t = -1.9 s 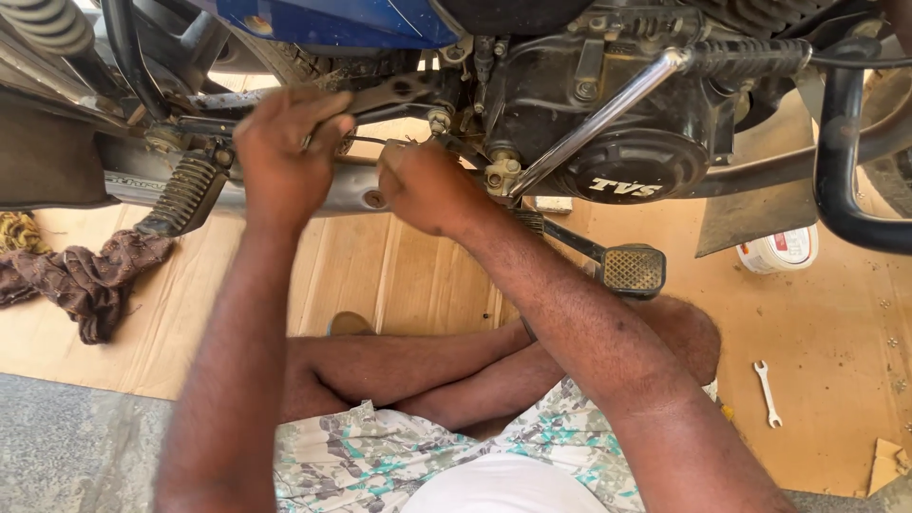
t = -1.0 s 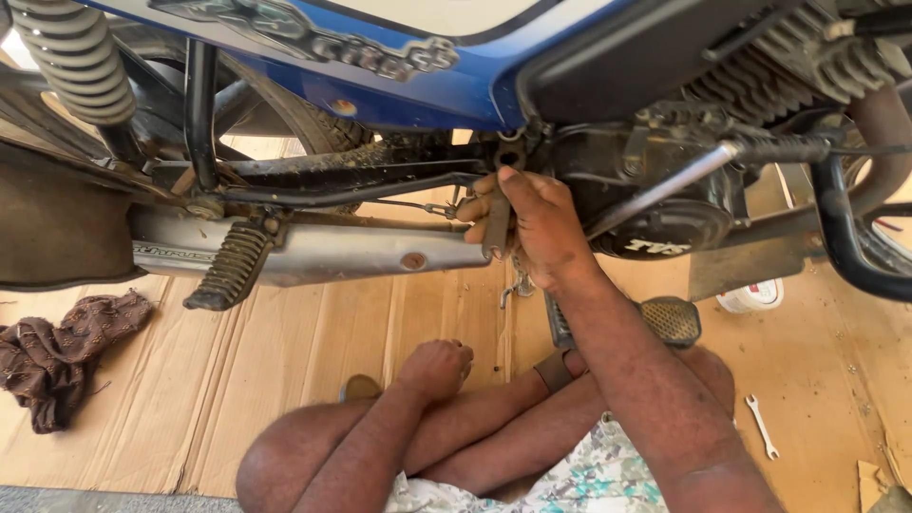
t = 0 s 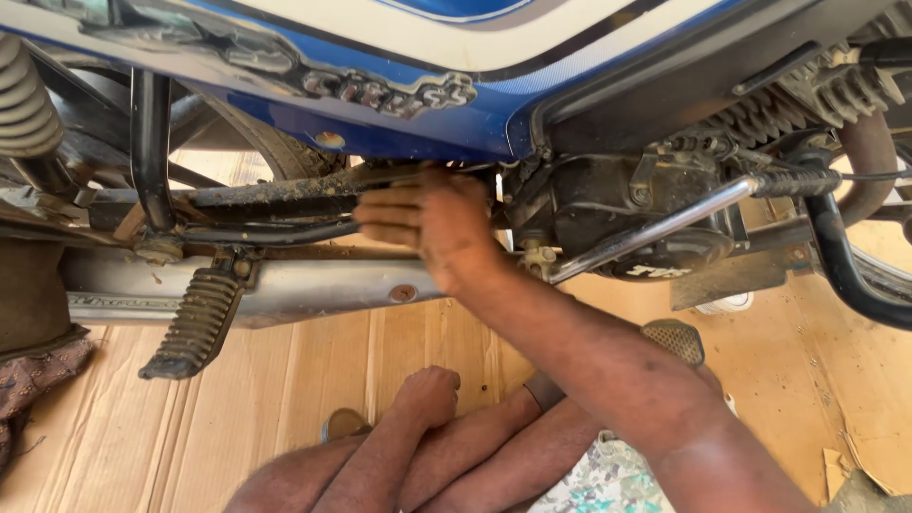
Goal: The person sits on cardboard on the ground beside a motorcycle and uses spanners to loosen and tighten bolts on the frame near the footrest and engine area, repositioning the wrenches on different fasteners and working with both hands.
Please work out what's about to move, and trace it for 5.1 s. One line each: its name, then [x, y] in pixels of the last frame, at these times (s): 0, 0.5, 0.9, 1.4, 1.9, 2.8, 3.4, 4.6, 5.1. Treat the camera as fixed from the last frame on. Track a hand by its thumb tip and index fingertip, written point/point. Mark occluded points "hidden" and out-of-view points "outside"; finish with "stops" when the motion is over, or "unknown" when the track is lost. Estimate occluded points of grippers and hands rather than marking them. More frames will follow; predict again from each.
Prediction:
flat dark metal spanner: [406, 177] [459, 243] [489, 230] [507, 237] [511, 232] [506, 228] [439, 216] [528, 232] [473, 197]
right hand: [428, 164]/[387, 189] [479, 211]/[462, 238] [499, 202]/[487, 223] [513, 196]/[507, 221] [520, 192]/[509, 219] [518, 191]/[502, 218] [453, 198]/[440, 213] [535, 189]/[524, 209] [491, 174]/[480, 203]

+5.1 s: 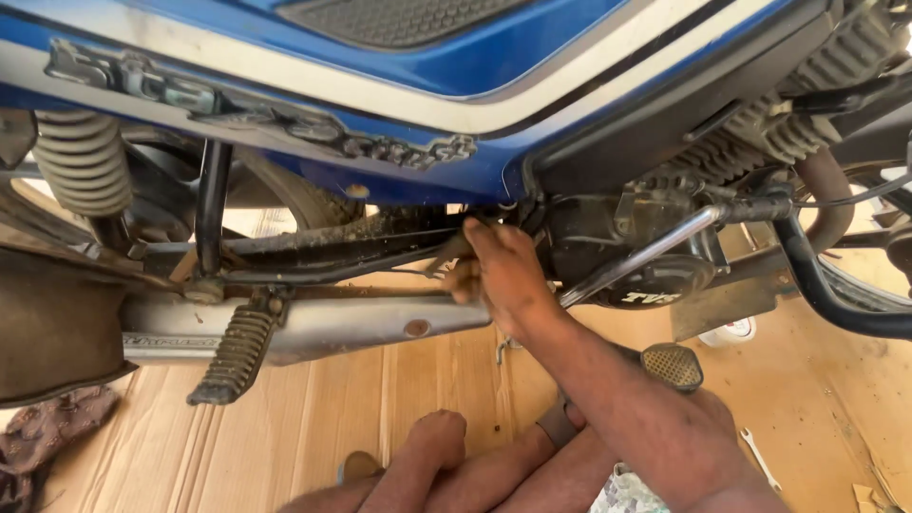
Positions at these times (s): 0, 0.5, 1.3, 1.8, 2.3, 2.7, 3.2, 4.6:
flat dark metal spanner: [459, 244] [450, 266] [509, 275] [512, 274] [466, 250] [447, 234] [434, 219] [444, 450]
small silver open-ended spanner: [760, 459] [760, 459] [760, 459] [760, 459] [760, 459] [760, 459] [760, 459] [788, 509]
left hand: [452, 449]/[454, 445] [446, 448]/[454, 447] [449, 447]/[452, 445] [450, 445]/[454, 444] [451, 443]/[454, 440] [451, 438]/[455, 436] [441, 421]/[450, 418] [451, 468]/[465, 455]
right hand: [473, 224]/[465, 249] [455, 249]/[450, 266] [512, 241]/[504, 250] [510, 237]/[509, 254] [481, 223]/[467, 244] [467, 209]/[451, 228] [444, 203]/[437, 223] [755, 500]/[747, 504]

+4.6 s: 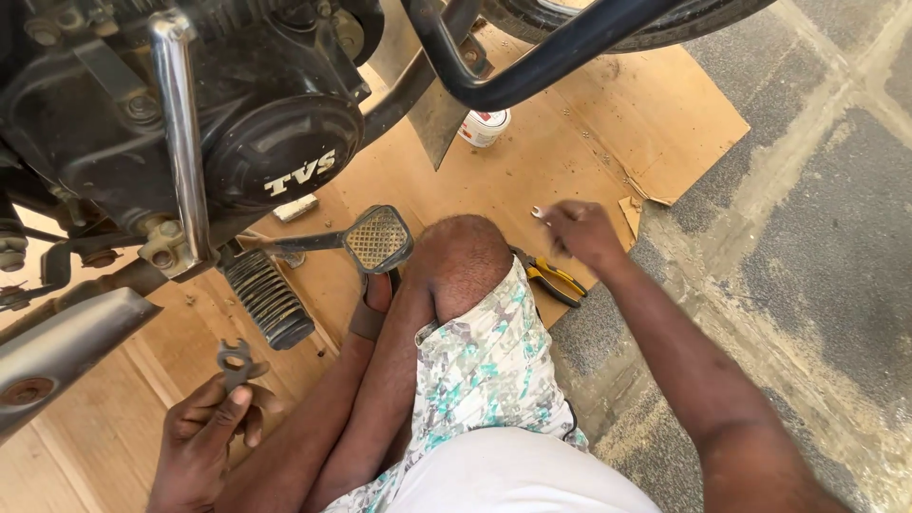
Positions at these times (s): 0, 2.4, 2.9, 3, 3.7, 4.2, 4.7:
flat dark metal spanner: [229, 388] [32, 265] [43, 264] [34, 266] [41, 251] [34, 260] [43, 263]
small silver open-ended spanner: [559, 224] hidden hidden hidden [111, 210] outside outside
left hand: [243, 398]/[263, 375] outside/[15, 190] [12, 206]/[24, 190] [1, 205]/[17, 192] [4, 200]/[23, 168] outside/[13, 177] outside/[5, 167]

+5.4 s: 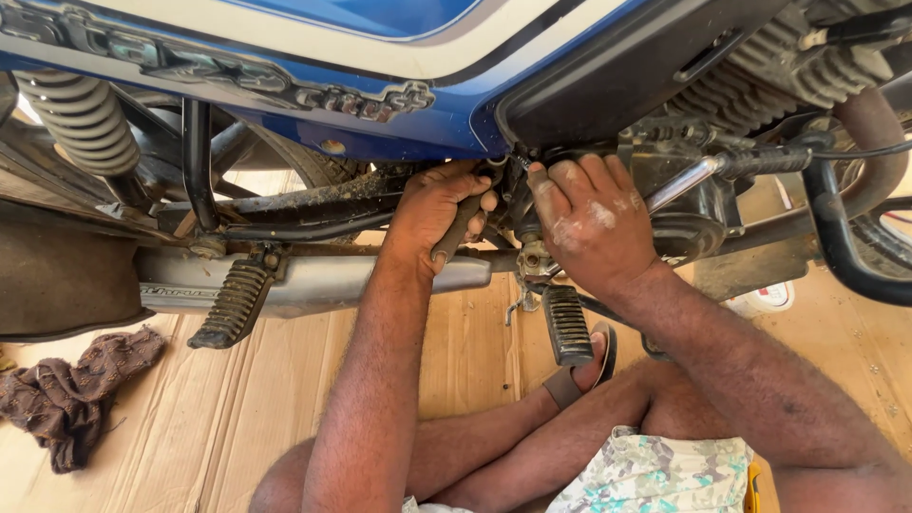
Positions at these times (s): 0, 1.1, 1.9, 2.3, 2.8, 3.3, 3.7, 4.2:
flat dark metal spanner: [463, 218] [447, 207] [440, 176] [450, 176] [456, 176] [454, 169] [449, 171] [443, 173]
left hand: [484, 178]/[493, 167] [476, 169]/[481, 171] [447, 206]/[462, 150] [466, 206]/[466, 162] [471, 210]/[473, 161] [465, 205]/[471, 158] [424, 196]/[460, 159] [438, 202]/[458, 159]
right hand: [545, 192]/[538, 173] [531, 167]/[531, 171] stops

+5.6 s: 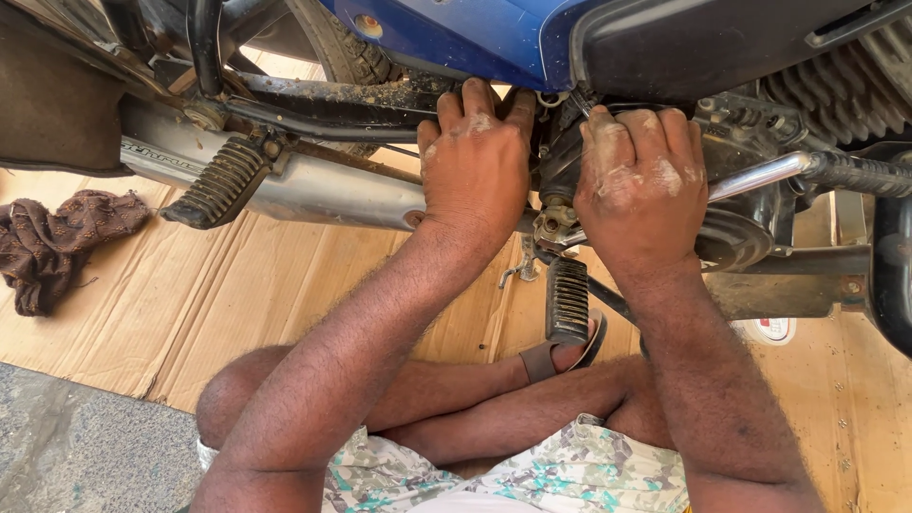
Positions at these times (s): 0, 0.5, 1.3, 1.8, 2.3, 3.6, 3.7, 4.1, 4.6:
flat dark metal spanner: [503, 107] [500, 104] [495, 102] [494, 97] [494, 93] [471, 128] [507, 134] [528, 185] [537, 161]
small silver open-ended spanner: [587, 110] [584, 107] [582, 107] [583, 104] [591, 102] [590, 106] [590, 100] [578, 107] [574, 94]
left hand: [503, 138]/[518, 92] [497, 142]/[509, 103] [494, 135]/[510, 91] [471, 130]/[512, 84] [492, 99]/[493, 83] [470, 147]/[471, 127] [490, 160]/[495, 166] [533, 176]/[537, 165] [540, 152]/[542, 115]
right hand: [598, 127]/[601, 127] [593, 127]/[597, 118] [593, 124]/[599, 116] [591, 123]/[598, 116] [600, 121]/[608, 114] [595, 124]/[601, 115] [593, 116]/[600, 105] [581, 127]/[585, 107] [580, 126]/[580, 98]

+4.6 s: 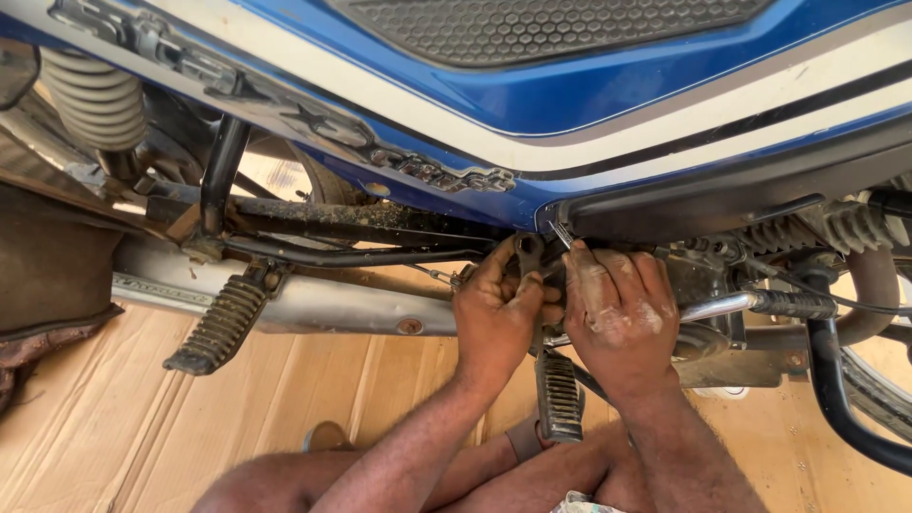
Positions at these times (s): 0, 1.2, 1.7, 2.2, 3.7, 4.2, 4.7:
flat dark metal spanner: [530, 282] [519, 281] [487, 236] [518, 265] [549, 301] [492, 257] [475, 242]
small silver open-ended spanner: [569, 239] [576, 246] [578, 250] [584, 277] [592, 309] [592, 306] [571, 307]
left hand: [534, 275]/[531, 238] [524, 262]/[531, 251] [473, 224]/[480, 229] [517, 263]/[522, 263] [549, 294]/[548, 253] [489, 262]/[495, 244] [465, 232]/[482, 224]
right hand: [576, 266]/[576, 246] [583, 269]/[585, 250] [593, 277]/[586, 254] [587, 288]/[591, 304] [600, 308]/[604, 326] [601, 310]/[607, 328] [581, 312]/[583, 331]

